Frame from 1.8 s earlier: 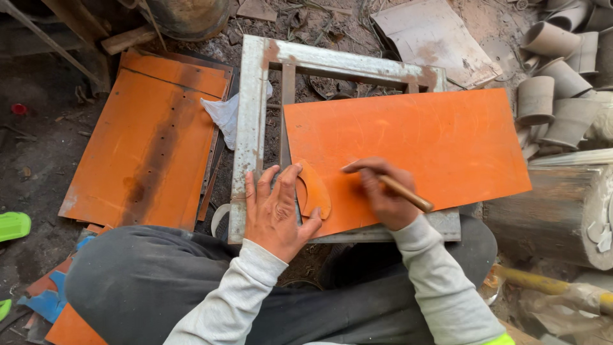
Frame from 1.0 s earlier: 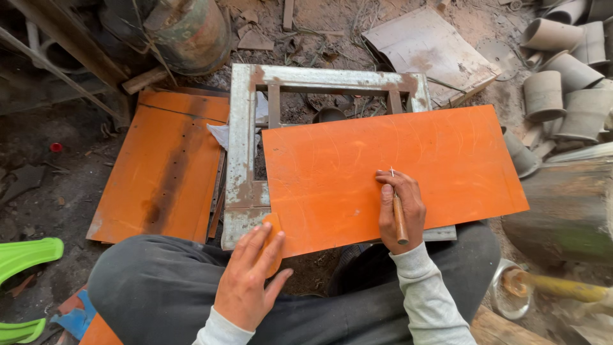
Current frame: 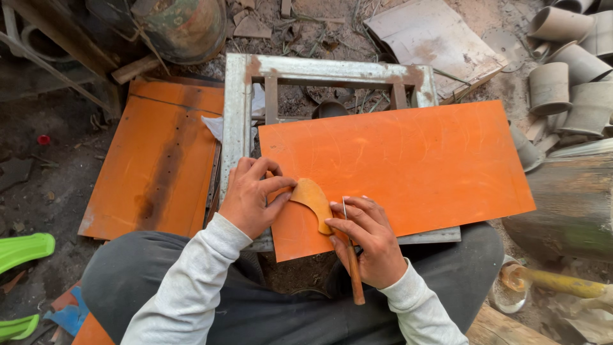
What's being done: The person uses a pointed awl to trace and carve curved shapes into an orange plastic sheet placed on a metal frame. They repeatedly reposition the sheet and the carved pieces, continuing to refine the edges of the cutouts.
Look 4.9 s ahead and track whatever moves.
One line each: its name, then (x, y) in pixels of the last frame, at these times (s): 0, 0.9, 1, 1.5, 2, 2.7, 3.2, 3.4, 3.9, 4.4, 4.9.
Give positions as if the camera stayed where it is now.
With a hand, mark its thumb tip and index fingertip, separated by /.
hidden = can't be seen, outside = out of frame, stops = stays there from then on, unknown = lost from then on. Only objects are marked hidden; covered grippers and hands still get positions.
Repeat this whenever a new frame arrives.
awl with wooden handle: (352, 261) (337, 260) (335, 259) (330, 260) stops
left hand: (285, 196)/(290, 186) (290, 197)/(290, 188) (290, 197)/(290, 188) (289, 196)/(289, 187) (282, 191)/(286, 183) (276, 197)/(287, 189) (275, 198)/(287, 190) (274, 199)/(287, 191) (273, 198)/(287, 191) (269, 196)/(283, 185) (281, 200)/(285, 190)
right hand: (333, 237)/(331, 219) (321, 238)/(323, 217) (320, 239)/(321, 216) (316, 241)/(319, 218) stops

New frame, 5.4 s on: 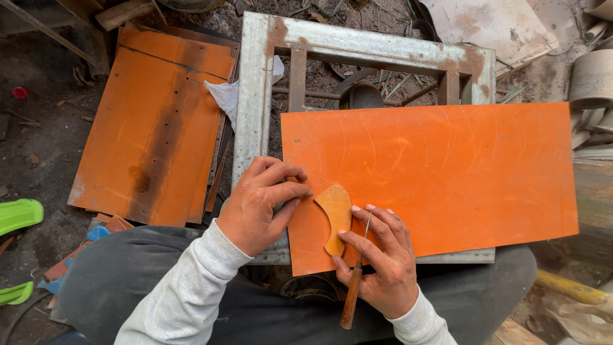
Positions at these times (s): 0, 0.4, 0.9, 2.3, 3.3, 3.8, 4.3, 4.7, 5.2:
small curved orange template: (336, 213) (337, 212) (342, 212) (334, 220) (326, 168) (327, 175) (334, 204) (328, 201) (333, 201)
awl with wooden handle: (356, 279) (357, 277) (357, 281) (397, 153) (388, 171) (416, 248) (367, 148) (358, 156) (360, 153)
left hand: (294, 201)/(307, 190) (296, 205)/(310, 195) (335, 237)/(334, 212) (340, 236)/(331, 224) (327, 203)/(329, 177) (326, 206)/(328, 179) (353, 252)/(343, 221) stops
right hand: (336, 259)/(344, 235) (336, 258)/(344, 234) (339, 258)/(344, 233) (361, 160)/(357, 164) (356, 156)/(346, 157) (373, 236)/(364, 239) (335, 176)/(335, 177) (331, 186)/(330, 188) (339, 183)/(343, 184)

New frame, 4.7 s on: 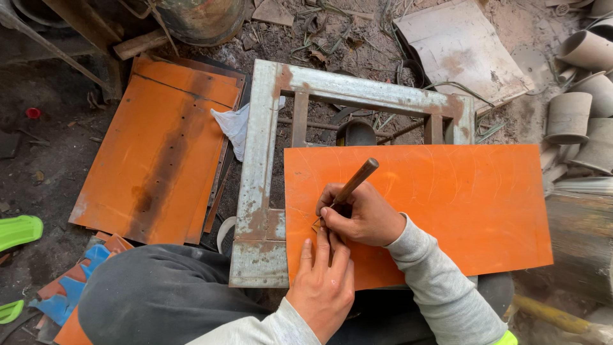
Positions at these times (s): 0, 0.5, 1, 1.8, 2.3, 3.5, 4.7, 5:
large orange plastic sheet with scratched curves: (417, 215) (417, 215) (417, 215) (417, 215) (417, 215) (417, 215) (413, 227) (417, 233)
small curved orange template: (321, 227) (326, 228) (337, 259) (332, 243) (325, 254) (334, 257) (315, 256) (382, 273)
awl with wooden handle: (351, 186) (353, 184) (424, 240) (354, 239) (350, 264) outside (437, 308) (429, 316)
left hand: (344, 276)/(337, 249) (343, 275)/(335, 247) (334, 282)/(333, 239) (338, 285)/(320, 233) (335, 283)/(316, 230) (325, 279)/(327, 253) (302, 228)/(309, 231) (352, 202)/(363, 196)
right hand: (324, 213)/(324, 215) (333, 211)/(336, 212) (376, 246)/(373, 243) (332, 265)/(335, 260) (330, 258)/(322, 246) (343, 322)/(340, 317) (410, 272)/(403, 266) (415, 273)/(405, 268)

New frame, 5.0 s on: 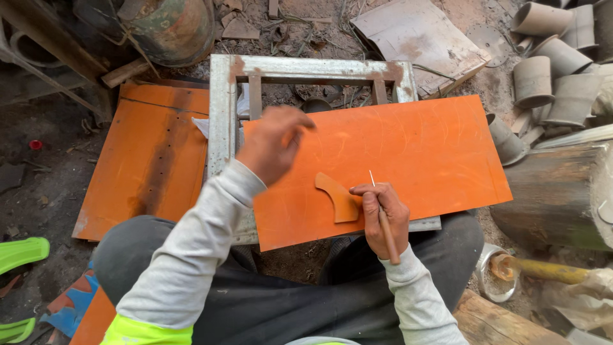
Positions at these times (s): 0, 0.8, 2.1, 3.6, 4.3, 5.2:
small curved orange template: (340, 197) (325, 192) (319, 189) stops
awl with wooden handle: (385, 226) (337, 233) (331, 227) stops
left hand: (299, 134)/(308, 128) (294, 163)/(303, 155) (287, 171)/(299, 169) (285, 173)/(300, 168) (285, 169)/(298, 164) (304, 195)/(310, 178)
right hand: (367, 191)/(359, 190) (319, 223)/(326, 196) (313, 216)/(320, 191) stops

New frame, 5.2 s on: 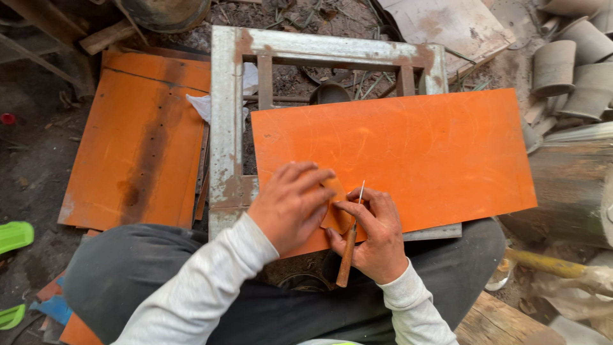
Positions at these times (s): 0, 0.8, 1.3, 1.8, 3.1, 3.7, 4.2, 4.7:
small curved orange template: (335, 205) (338, 203) (340, 204) (339, 211) (340, 210) (331, 194) (331, 187) (331, 188)
awl with wooden handle: (350, 243) (393, 178) (387, 180) (393, 264) (405, 278) (343, 130) (333, 125) (406, 120)
left hand: (319, 207)/(327, 189) (329, 235)/(334, 208) (333, 236)/(335, 206) (334, 243)/(335, 210) (326, 233)/(335, 216) (356, 231)/(348, 213) (354, 226)/(345, 212) (345, 224)/(347, 207)
right hand: (330, 230)/(338, 203) (357, 173)/(350, 172) (356, 170)/(346, 175) (371, 231)/(361, 228) (383, 251)/(383, 253) (328, 161)/(329, 160) (321, 161)/(322, 158) (371, 153)/(371, 156)

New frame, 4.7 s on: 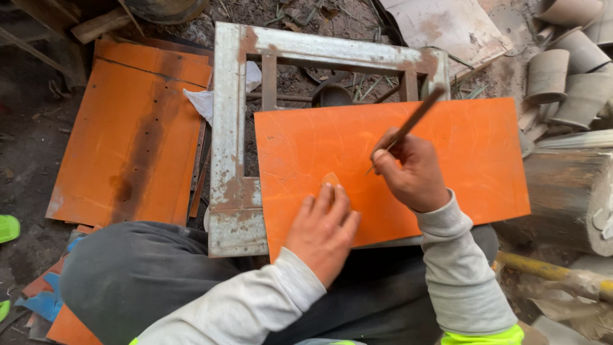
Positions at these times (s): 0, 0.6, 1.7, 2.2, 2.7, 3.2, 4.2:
large orange plastic sheet with scratched curves: (391, 175) (391, 175) (392, 178) (377, 200) (382, 201) (383, 192) (376, 186)
small curved orange template: (331, 190) (332, 200) (338, 211) (301, 220) (344, 226) (342, 216) (339, 210)
awl with wooden handle: (409, 126) (359, 194) (482, 209) (455, 238) (388, 264) (370, 269) (358, 264)
left hand: (345, 227)/(347, 209) (340, 240)/(326, 180) (347, 240)/(330, 200) (282, 241)/(282, 223) (330, 179)/(348, 163) (270, 176)/(279, 171) (293, 200)/(319, 189)
right hand: (373, 157)/(373, 159) (336, 218)/(335, 214) (469, 178)/(460, 169) (438, 208)/(429, 199) (372, 236)/(373, 226) (352, 257)/(355, 234) (340, 249)/(347, 230)

